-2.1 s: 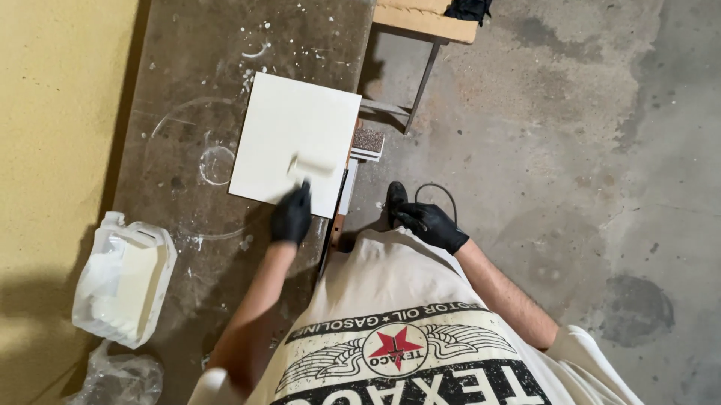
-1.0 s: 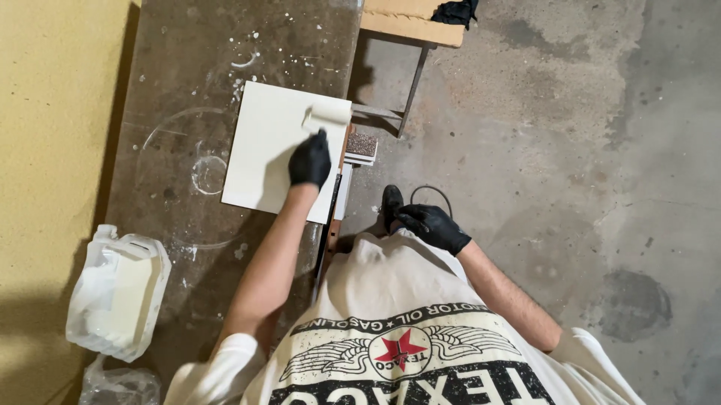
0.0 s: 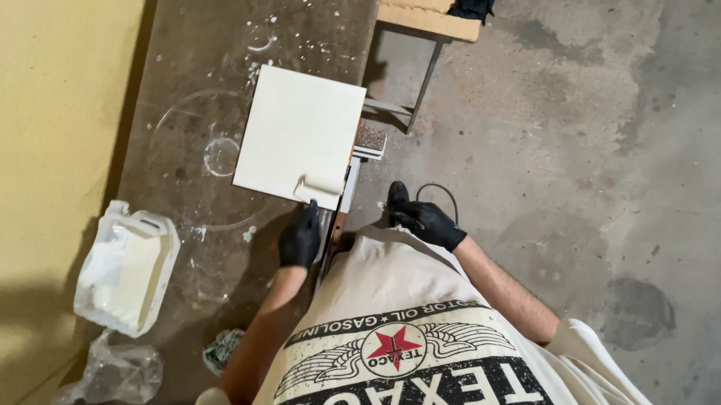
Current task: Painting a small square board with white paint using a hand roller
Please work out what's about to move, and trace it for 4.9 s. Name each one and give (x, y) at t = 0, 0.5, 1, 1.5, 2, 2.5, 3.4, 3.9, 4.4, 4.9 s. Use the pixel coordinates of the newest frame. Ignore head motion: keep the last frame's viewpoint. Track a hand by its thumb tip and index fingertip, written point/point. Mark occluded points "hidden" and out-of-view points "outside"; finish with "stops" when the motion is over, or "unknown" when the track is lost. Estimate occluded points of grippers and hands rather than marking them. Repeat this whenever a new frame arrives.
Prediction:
small paint roller: (320, 187) (345, 185) (325, 193) (314, 188) (281, 181) (244, 177) (304, 193) (335, 190) (335, 179) (291, 161)
left hand: (315, 215)/(313, 201) (335, 218)/(337, 217) (230, 210)/(235, 225) (221, 213)/(229, 227) (216, 215)/(231, 223) (214, 216)/(230, 224) (217, 217)/(232, 224) (213, 216)/(230, 223) (215, 219)/(232, 225) (220, 217)/(231, 224)
right hand: (396, 215)/(395, 215) (327, 227)/(325, 220) (351, 203)/(342, 194) (337, 199)/(329, 189) (308, 195)/(301, 184) (274, 189)/(267, 179) (337, 206)/(328, 198) (363, 184)/(360, 180) (353, 167)/(351, 162) (326, 177)/(315, 170)

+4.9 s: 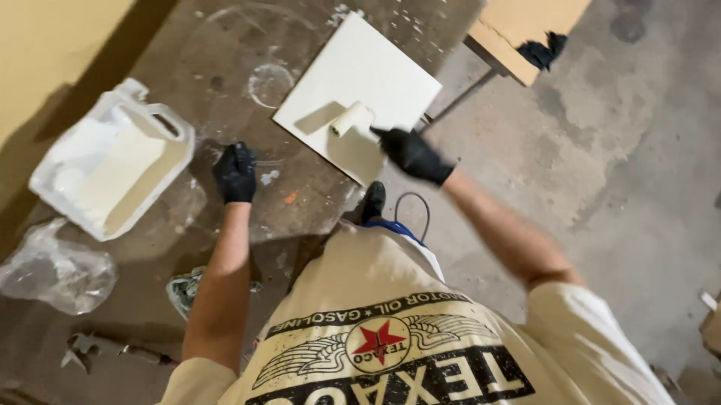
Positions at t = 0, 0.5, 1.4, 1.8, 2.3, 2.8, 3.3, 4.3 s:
small paint roller: (353, 119) (296, 107) (409, 73) (377, 38) (361, 24) (351, 17) (400, 52) (438, 89)
left hand: (238, 144)/(246, 155) (239, 143)/(247, 156) (258, 119)/(269, 135) stops
right hand: (380, 149)/(372, 138) (316, 145)/(306, 128) (426, 106)/(425, 93) (399, 61)/(400, 58) (384, 45)/(386, 45) (375, 38)/(376, 36) (426, 72)/(425, 69) (444, 114)/(444, 108)

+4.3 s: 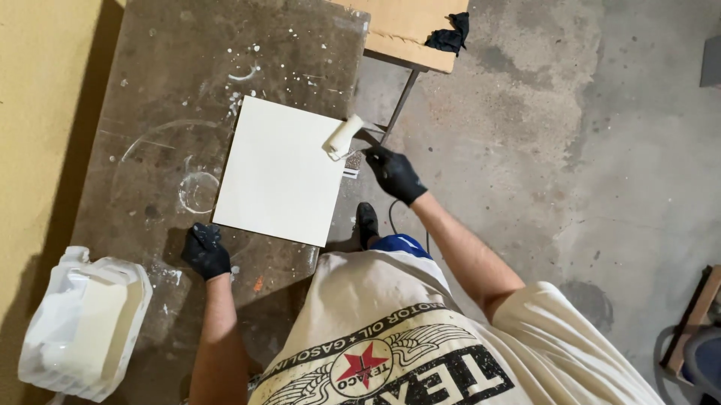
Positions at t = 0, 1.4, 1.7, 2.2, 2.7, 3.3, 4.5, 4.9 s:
small paint roller: (347, 137) (277, 109) (266, 109) (291, 152) (249, 245) (211, 228) (224, 191) (212, 239)
left hand: (196, 226)/(218, 233) (200, 224)/(219, 230) (202, 224)/(216, 232) (212, 226)/(216, 235) (258, 290)/(238, 273) (213, 260)/(209, 247) (220, 216)/(222, 205) (205, 268)/(208, 255)
right hand: (362, 157)/(360, 150) (302, 98)/(302, 96) (293, 97)/(291, 97) (305, 185)/(304, 186) (255, 287)/(249, 274) (328, 290)/(323, 288) (344, 272)/(350, 281) (328, 286)/(326, 285)

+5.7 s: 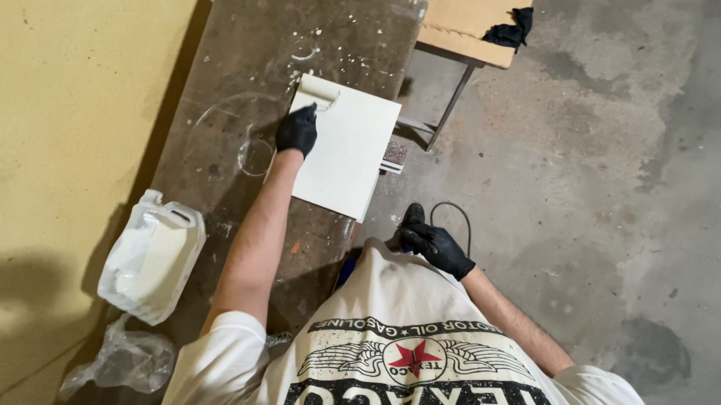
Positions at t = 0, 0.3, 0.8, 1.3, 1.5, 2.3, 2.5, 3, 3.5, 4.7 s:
small paint roller: (320, 91) (297, 178) (311, 171) (339, 109) (319, 184) (359, 103) (358, 111) (331, 209) (379, 111) (387, 121)
left hand: (313, 112)/(316, 105) (294, 202)/(296, 190) (309, 194)/(309, 184) (333, 133)/(335, 122) (313, 212)/(313, 197) (349, 128)/(352, 117) (350, 135)/(352, 123) (322, 239)/(324, 226) (368, 136)/(371, 124) (379, 147)/(382, 134)
right hand: (404, 237)/(409, 247) (392, 238)/(390, 242) (394, 249)/(391, 250) (418, 235)/(416, 232) (403, 240)/(399, 238) (421, 236)/(417, 236) (424, 234)/(420, 231) (401, 245)/(398, 249) (429, 239)/(425, 243) (438, 238)/(433, 240)

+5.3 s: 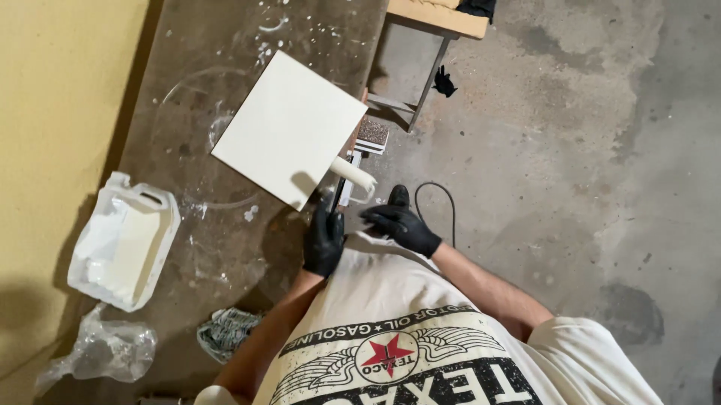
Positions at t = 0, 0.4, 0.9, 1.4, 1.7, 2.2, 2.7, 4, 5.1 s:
small paint roller: (354, 179) (370, 182) (321, 193) (247, 152) (249, 157) (338, 197) (253, 169) (237, 138) (245, 119)
left hand: (340, 212)/(333, 193) (315, 212)/(303, 200) (222, 164)/(208, 152) (207, 192)/(193, 179) stops
right hand: (370, 215)/(362, 213) (356, 214)/(352, 208) (353, 218)/(345, 201) (271, 170)/(265, 157) (280, 177)/(274, 164) (368, 213)/(358, 201) (287, 181)/(280, 172) (268, 149)/(264, 138) (275, 131)/(269, 120)

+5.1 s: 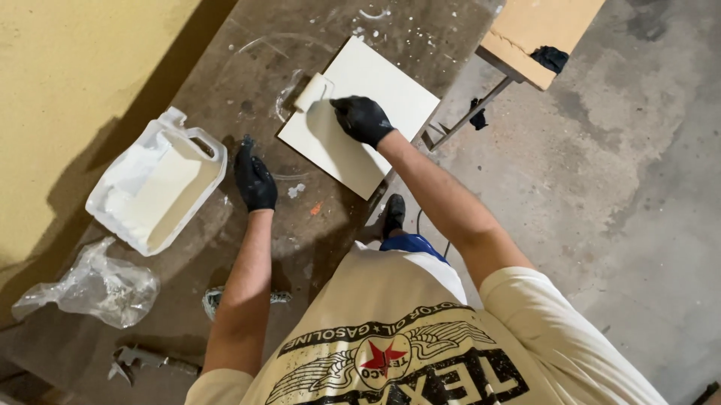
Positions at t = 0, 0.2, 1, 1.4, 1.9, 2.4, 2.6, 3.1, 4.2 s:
small paint roller: (313, 93) (366, 130) (329, 77) (402, 130) (384, 95) (394, 100) (432, 119) (361, 47) (341, 184)
left hand: (254, 155)/(249, 138) (253, 157)/(250, 140) (252, 157)/(249, 138) (253, 159)/(249, 140) (253, 155)/(248, 138) (251, 158)/(248, 139) (251, 159)/(249, 140) (252, 157)/(248, 139) (318, 221)/(314, 211)
right hand: (338, 114)/(336, 102) (388, 150)/(384, 136) (352, 96)/(350, 85) (426, 149)/(422, 137) (406, 115)/(402, 103) (417, 118)/(414, 108) (458, 138)/(454, 128) (385, 69)/(381, 59) (359, 216)/(350, 207)

